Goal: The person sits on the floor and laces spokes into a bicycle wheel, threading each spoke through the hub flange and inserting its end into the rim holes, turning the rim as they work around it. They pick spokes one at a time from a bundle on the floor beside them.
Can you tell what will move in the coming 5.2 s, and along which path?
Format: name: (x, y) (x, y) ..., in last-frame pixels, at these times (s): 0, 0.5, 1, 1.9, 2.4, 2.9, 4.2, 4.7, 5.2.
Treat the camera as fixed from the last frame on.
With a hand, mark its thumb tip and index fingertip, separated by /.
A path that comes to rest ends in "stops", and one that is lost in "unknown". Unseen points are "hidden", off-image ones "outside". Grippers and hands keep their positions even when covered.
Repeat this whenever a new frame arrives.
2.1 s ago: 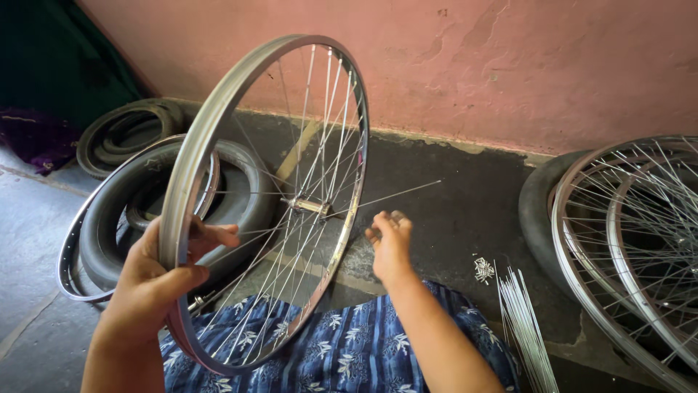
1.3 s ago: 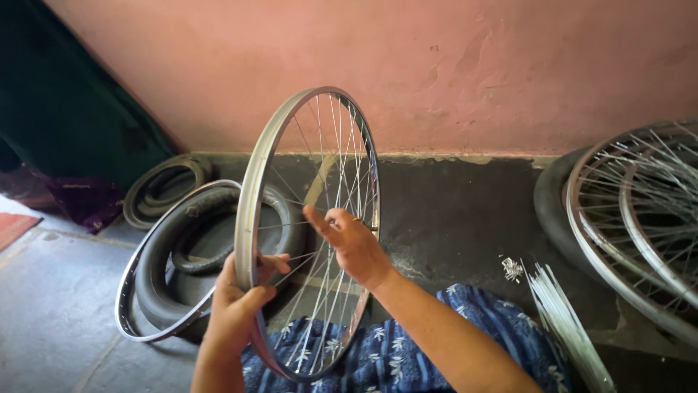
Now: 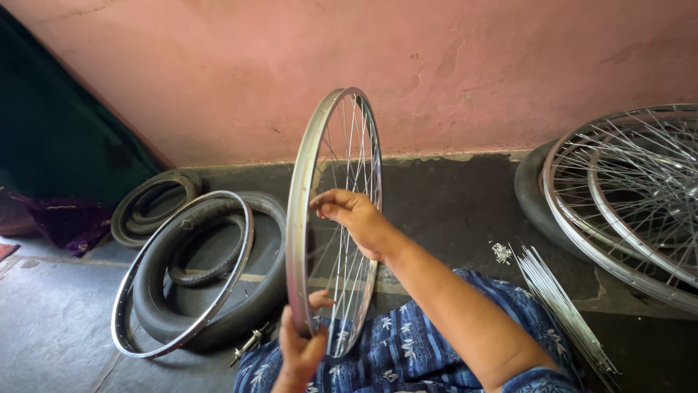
silver spoked bicycle wheel: (335, 223) (337, 221) (309, 213) (291, 211) (320, 209) (370, 220) (361, 225) stops
thin steel spoke: (333, 235) (320, 245) (308, 256) (296, 265) (322, 243) hidden hidden hidden hidden
small metal spoke nipple: hidden hidden hidden hidden hidden hidden (471, 304) (415, 272) (413, 277)
left hand: (321, 329)/(312, 298) (322, 250)/(316, 218) (288, 306)/(283, 262) (265, 321)/(254, 279) (302, 301)/(302, 254) (414, 294)/(402, 249) (407, 278)/(416, 277) stops
right hand: (322, 209)/(313, 205) (325, 230)/(327, 222) (394, 217)/(394, 211) (487, 232)/(488, 237) (432, 226)/(431, 221) (399, 372)/(401, 363) (469, 315)/(469, 306) (421, 289)/(415, 275) (418, 289)/(417, 279)

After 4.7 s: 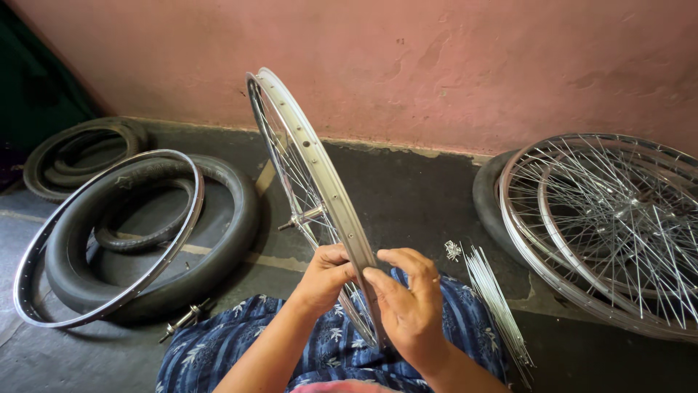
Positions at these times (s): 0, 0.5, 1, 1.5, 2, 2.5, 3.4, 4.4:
silver spoked bicycle wheel: (318, 210) (315, 208) (315, 207) (321, 212) (318, 208) (313, 209) (305, 210) (270, 201)
left hand: (358, 266)/(365, 264) (358, 269)/(367, 267) (359, 269)/(367, 268) (367, 272)/(372, 267) (357, 280)/(364, 276) (354, 278)/(358, 277) (341, 276)/(350, 269) (250, 260)/(225, 220)
right hand: (374, 280)/(370, 266) (371, 280)/(372, 270) (370, 281)/(369, 272) (382, 291)/(373, 272) (364, 283)/(363, 280) (365, 283)/(361, 273) (355, 289)/(353, 280) unknown

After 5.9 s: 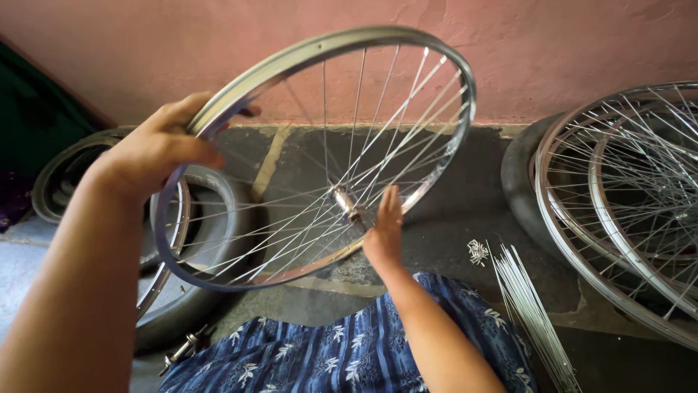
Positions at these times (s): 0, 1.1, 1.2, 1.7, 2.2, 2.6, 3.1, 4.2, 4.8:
silver spoked bicycle wheel: (316, 162) (299, 146) (298, 143) (337, 131) (359, 134) (375, 132) (388, 89) (495, 56) (485, 46)
left hand: (215, 166)/(245, 114) (257, 52)/(242, 33) (254, 58)/(241, 41) (330, 57)/(297, 27) (349, 277)/(299, 247) (363, 333)/(322, 278) (370, 339)/(332, 285) (368, 337)/(328, 291) (363, 334)/(327, 296)
right hand: (377, 221)/(391, 176) (300, 275)/(307, 232) (308, 268)/(309, 231) (347, 253)/(351, 235) (356, 251)/(365, 237) (339, 253)/(363, 242) (346, 151)/(384, 110) outside (527, 8)/(534, 20)

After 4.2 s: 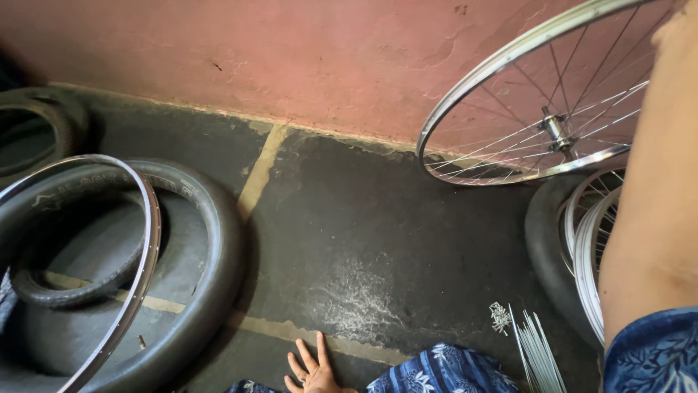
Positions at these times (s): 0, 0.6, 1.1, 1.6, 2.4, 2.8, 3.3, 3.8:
silver spoked bicycle wheel: (556, 109) (540, 91) (520, 91) stops
left hand: (359, 387)/(317, 329) (354, 384)/(314, 334) (337, 371)/(311, 339) (288, 360)/(291, 327) (370, 389)/(328, 323) (271, 353)/(271, 319) outside/(147, 380) outside/(161, 387)
right hand: outside/(639, 1) (592, 59)/(588, 71) (571, 97)/(548, 105) (566, 97)/(558, 100) (475, 332)/(472, 322) outside/(503, 387) outside/(500, 383) outside/(490, 387)

